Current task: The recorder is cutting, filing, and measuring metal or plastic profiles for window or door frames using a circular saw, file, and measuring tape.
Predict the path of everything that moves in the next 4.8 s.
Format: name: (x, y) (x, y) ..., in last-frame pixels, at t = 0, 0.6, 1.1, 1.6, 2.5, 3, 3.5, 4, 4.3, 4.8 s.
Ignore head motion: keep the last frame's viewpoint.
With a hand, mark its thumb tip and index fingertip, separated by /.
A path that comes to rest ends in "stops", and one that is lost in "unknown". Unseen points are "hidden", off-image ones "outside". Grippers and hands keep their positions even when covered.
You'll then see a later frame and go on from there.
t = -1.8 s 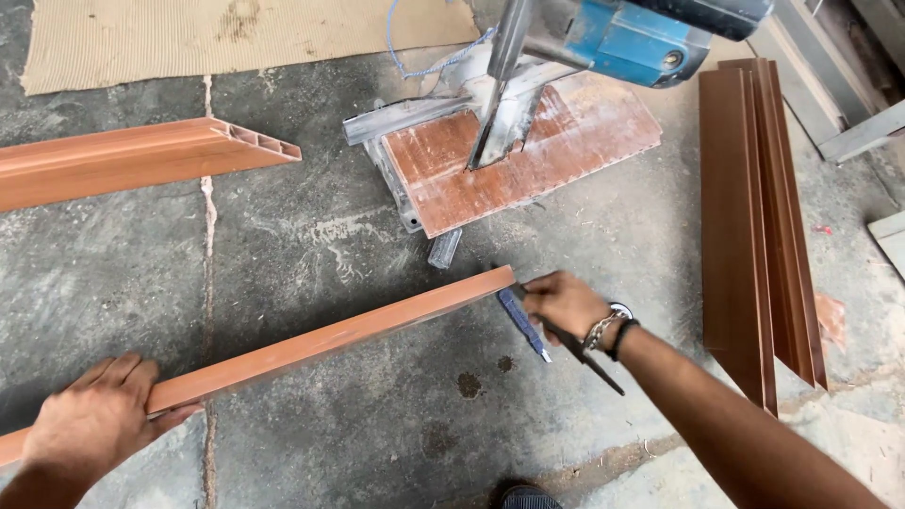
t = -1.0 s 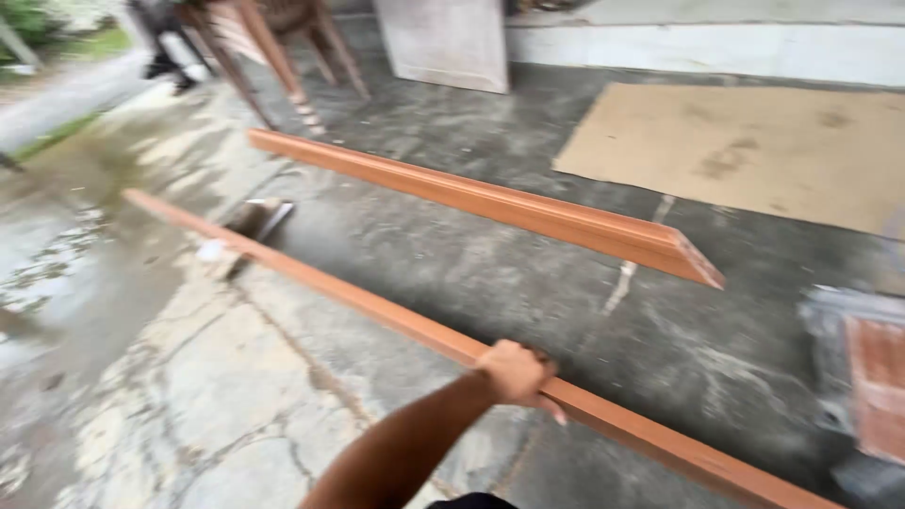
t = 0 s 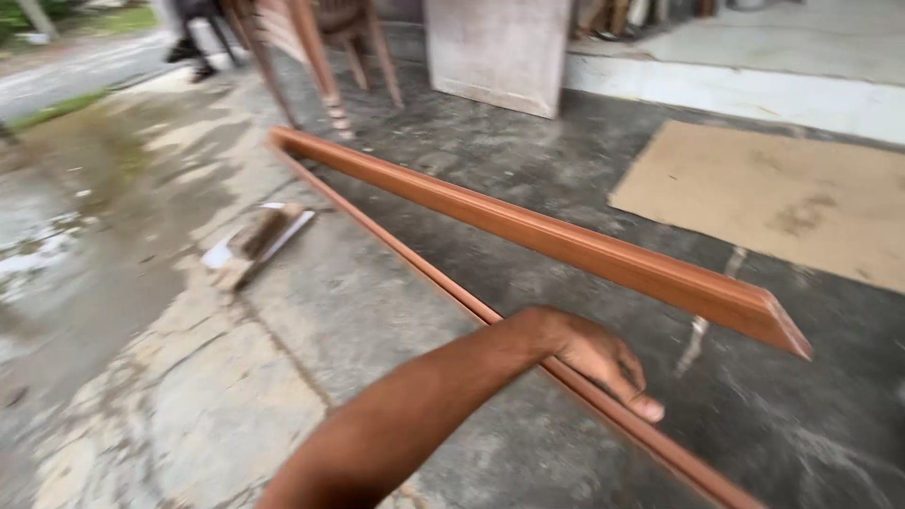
long brown frame profile: (474, 308) (583, 260) (656, 295) stops
short dusty brown frame profile: outside outside hidden hidden outside outside (841, 508) (827, 502) (844, 503) (852, 495)
left hand: (628, 416)/(604, 394) (662, 316)/(655, 290) unknown
right hand: (716, 500)/outside outside unknown

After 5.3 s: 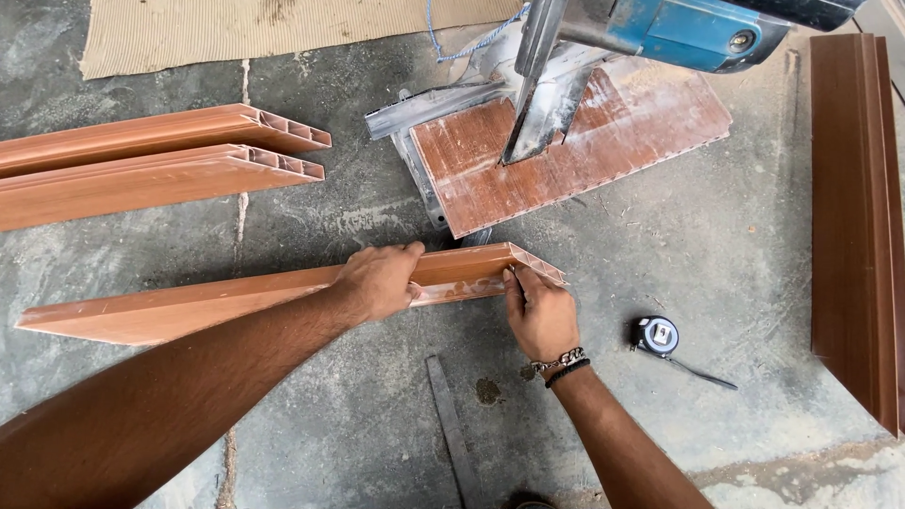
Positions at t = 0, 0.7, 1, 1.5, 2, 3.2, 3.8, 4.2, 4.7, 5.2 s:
short dusty brown frame profile: (290, 293) (290, 293) (290, 291) (290, 289) (288, 300) (336, 276) (341, 214) (342, 188) (332, 192) (328, 191)
blue utility knife: (516, 287) (512, 282) (511, 279) (510, 278) (585, 443) hidden hidden hidden hidden hidden
blue and grey miter saw: (651, 28) (651, 28) (651, 28) (651, 28) (651, 28) (651, 28) (651, 28) (651, 28) (651, 28) outside
left hand: (421, 296)/(412, 263) (422, 296)/(411, 264) (421, 294)/(412, 264) (421, 293)/(411, 261) (407, 299)/(397, 262) (409, 256)/(399, 259) (457, 215)/(458, 165) (453, 187)/(452, 138) (455, 194)/(453, 137) (454, 185)/(449, 135)
right hand: (509, 275)/(516, 280) (507, 270)/(511, 279) (508, 269)/(511, 277) (509, 271)/(511, 272) (532, 307)/(555, 307) (616, 242)/(619, 191) (593, 166)/(596, 121) (586, 136)/(592, 90) (599, 127)/(650, 35) outside

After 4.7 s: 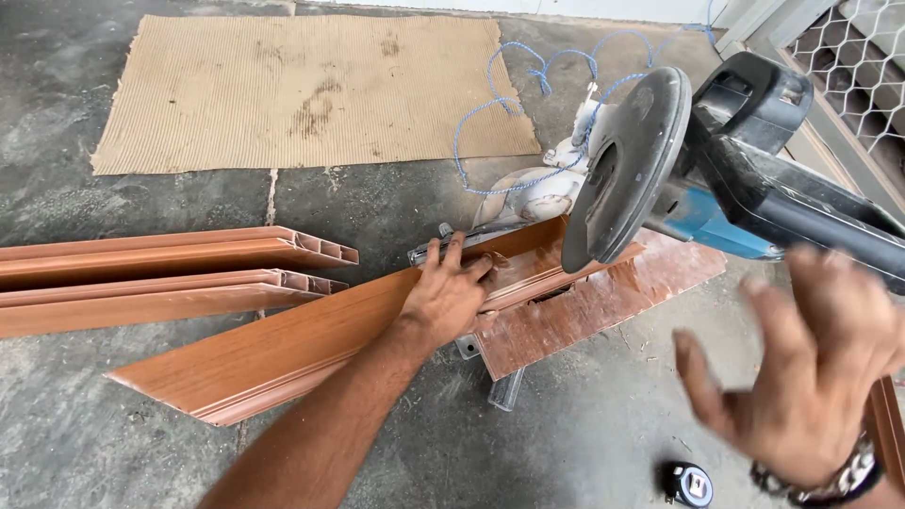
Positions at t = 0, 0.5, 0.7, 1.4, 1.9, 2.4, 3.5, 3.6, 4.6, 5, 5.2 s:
short dusty brown frame profile: (361, 320) (356, 319) (357, 319) (356, 317) (355, 315) (358, 317) (354, 318) (355, 318) (346, 319) (291, 350) (271, 361)
blue and grey miter saw: (700, 184) (714, 155) (707, 161) (697, 171) (692, 174) (690, 177) (665, 201) (664, 202) (649, 231) (745, 179) (745, 179)
left hand: (487, 329)/(486, 272) (488, 322)/(483, 270) (491, 318)/(476, 275) (500, 312)/(486, 267) (496, 312)/(479, 282) (495, 315)/(480, 282) (483, 317)/(482, 290) (483, 317)/(481, 292) (483, 311)/(482, 286) (423, 335)/(421, 303) (412, 365)/(404, 325)
right hand: (677, 328)/(741, 274) (748, 141)/(780, 110) (731, 156)/(759, 127) (724, 194)/(760, 148) (715, 197)/(744, 149) (712, 208)/(745, 163) (675, 247)/(709, 196) (674, 251)/(707, 201) (616, 285)/(665, 238) outside unknown

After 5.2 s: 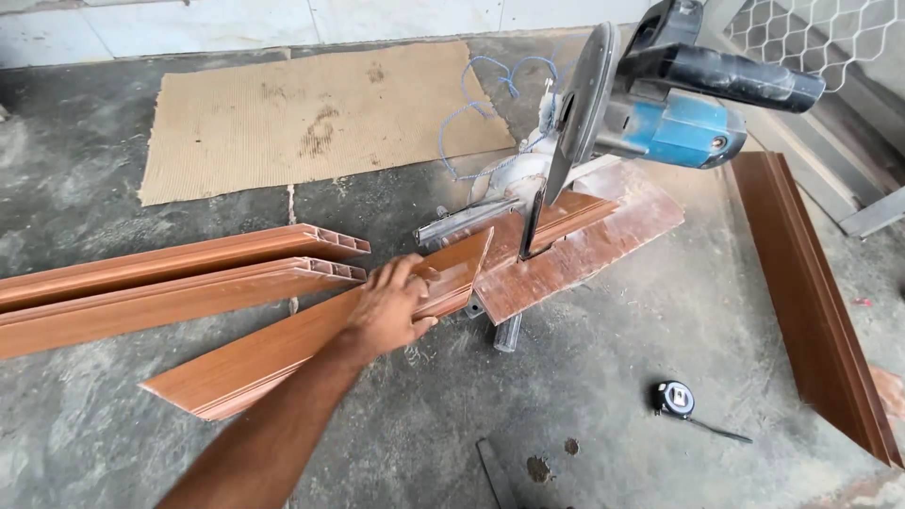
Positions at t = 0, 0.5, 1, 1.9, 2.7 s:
short dusty brown frame profile: (318, 334) (312, 416) (332, 422) (348, 419) (314, 427)
flat metal file: (496, 475) (519, 479) (660, 408) (647, 363) (578, 281)
left hand: (431, 325)/(420, 295) (402, 407)/(390, 383) (442, 402)/(429, 372) (450, 398)/(439, 372) (387, 426)/(378, 381)

